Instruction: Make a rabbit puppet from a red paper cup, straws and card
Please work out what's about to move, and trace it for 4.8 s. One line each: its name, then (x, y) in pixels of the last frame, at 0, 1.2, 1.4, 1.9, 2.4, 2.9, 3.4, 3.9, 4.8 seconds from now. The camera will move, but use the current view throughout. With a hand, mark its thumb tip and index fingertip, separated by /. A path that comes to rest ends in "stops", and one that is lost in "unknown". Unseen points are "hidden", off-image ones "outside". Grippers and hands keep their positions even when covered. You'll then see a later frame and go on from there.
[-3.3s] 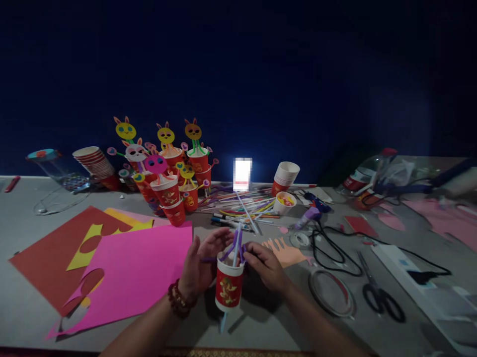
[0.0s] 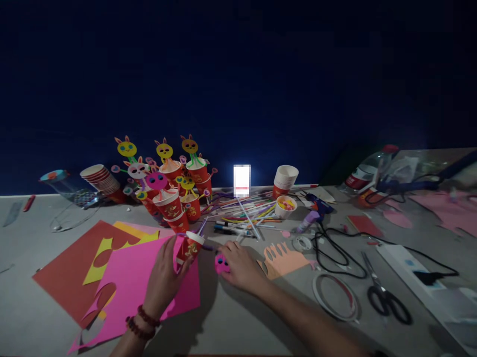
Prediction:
round pink card face: (221, 264) (228, 258) stops
peach card scrap: (284, 260) (272, 264) (270, 265) (262, 267) stops
white marker with blue cap: (230, 229) (230, 229) (230, 229) (230, 229) (230, 229) (230, 229) (234, 217) (265, 252) (273, 290)
left hand: (189, 255)/(179, 234) (239, 277)/(249, 265) (252, 283)/(258, 265) (251, 286)/(255, 270) (249, 287)/(255, 271) (250, 291)/(256, 282) (249, 294)/(255, 281) (246, 288)/(255, 278) (257, 307)/(252, 297)
right hand: (223, 269)/(219, 254) (279, 275)/(269, 259) (274, 275)/(269, 262) (265, 271)/(263, 263) (237, 232)/(234, 233) (228, 230)/(227, 225) (228, 213)/(226, 213) (257, 240)/(252, 241) (254, 281)/(257, 295)

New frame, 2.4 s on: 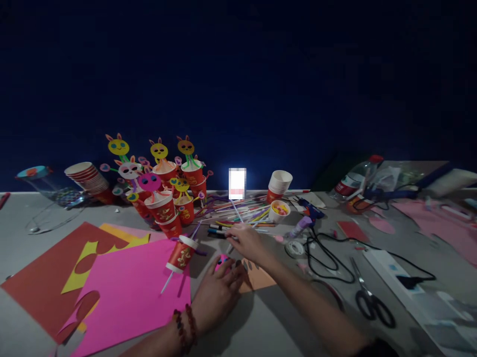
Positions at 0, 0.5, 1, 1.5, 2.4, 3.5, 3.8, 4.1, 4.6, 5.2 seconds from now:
white marker with blue cap: (219, 234) (219, 234) (228, 221) (259, 258) (266, 296) (267, 298) (264, 292) (261, 287) (264, 305) (262, 299)
left hand: (242, 293)/(248, 276) (243, 297)/(249, 288) (242, 301)/(248, 286) (239, 295)/(248, 284) (249, 314)/(245, 304) (252, 314)/(248, 310) (249, 307)/(247, 313) (246, 297)/(248, 309) (247, 313)/(245, 309) (243, 305)/(243, 298)
right hand: (231, 236)/(227, 237) (222, 234)/(221, 229) (223, 217)/(220, 216) (251, 245)/(246, 246) (247, 287)/(250, 302) (250, 289)/(252, 303) (248, 283)/(250, 298) (245, 277)/(247, 292) (266, 289)/(257, 280) (239, 229)/(238, 230)

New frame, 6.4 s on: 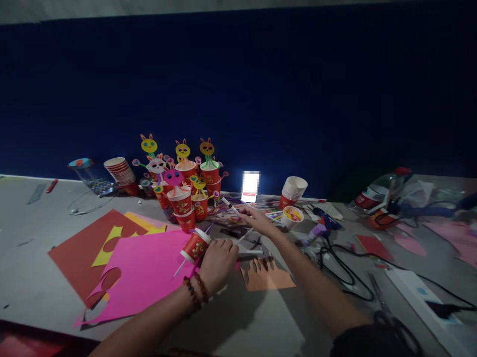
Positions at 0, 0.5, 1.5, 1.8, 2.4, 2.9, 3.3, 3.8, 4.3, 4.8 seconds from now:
white marker with blue cap: (248, 252) (247, 245) (242, 245) (246, 241) stops
white marker with pink end: (235, 209) (251, 213) (277, 242) (278, 239) hidden hidden hidden (277, 240) stops
white marker with green end: hidden hidden hidden hidden hidden hidden (244, 227) (272, 263) (330, 260) (296, 277)
left hand: (235, 255)/(235, 255) (234, 243)/(236, 241) (228, 246)/(231, 245) (236, 241)/(238, 242) (241, 240)/(243, 240) (237, 241)/(238, 241) (239, 235)/(242, 225) (251, 273)/(245, 273) (247, 297)/(234, 322) (243, 297)/(250, 290)
right hand: (238, 214)/(238, 218) (260, 213)/(255, 214) (281, 241)/(278, 242) (281, 238)/(277, 238) (263, 223)/(261, 223) (253, 217)/(254, 216) (246, 227)/(241, 225) (248, 259)/(255, 267) (316, 246)/(318, 270) (276, 267)/(276, 271)

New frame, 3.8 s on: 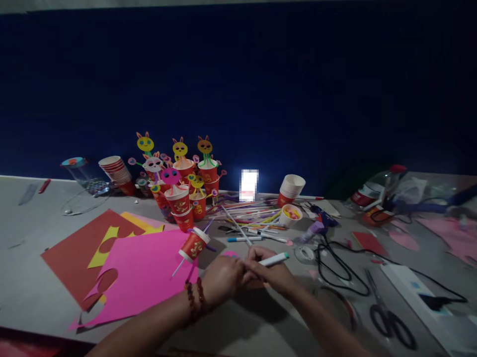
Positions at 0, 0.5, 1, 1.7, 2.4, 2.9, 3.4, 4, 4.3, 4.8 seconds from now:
white marker with green end: (271, 261) (329, 257) (295, 274) (277, 281) stops
left hand: (250, 272)/(245, 272) (247, 296)/(235, 321) (242, 296)/(250, 288) (243, 301)/(254, 288) stops
right hand: (248, 258)/(255, 266) (315, 244)/(317, 267) (275, 265)/(275, 269) (262, 274)/(267, 282) (260, 274)/(259, 276) (261, 277)/(261, 276) (262, 276)/(263, 279) (261, 278)/(264, 284) stops

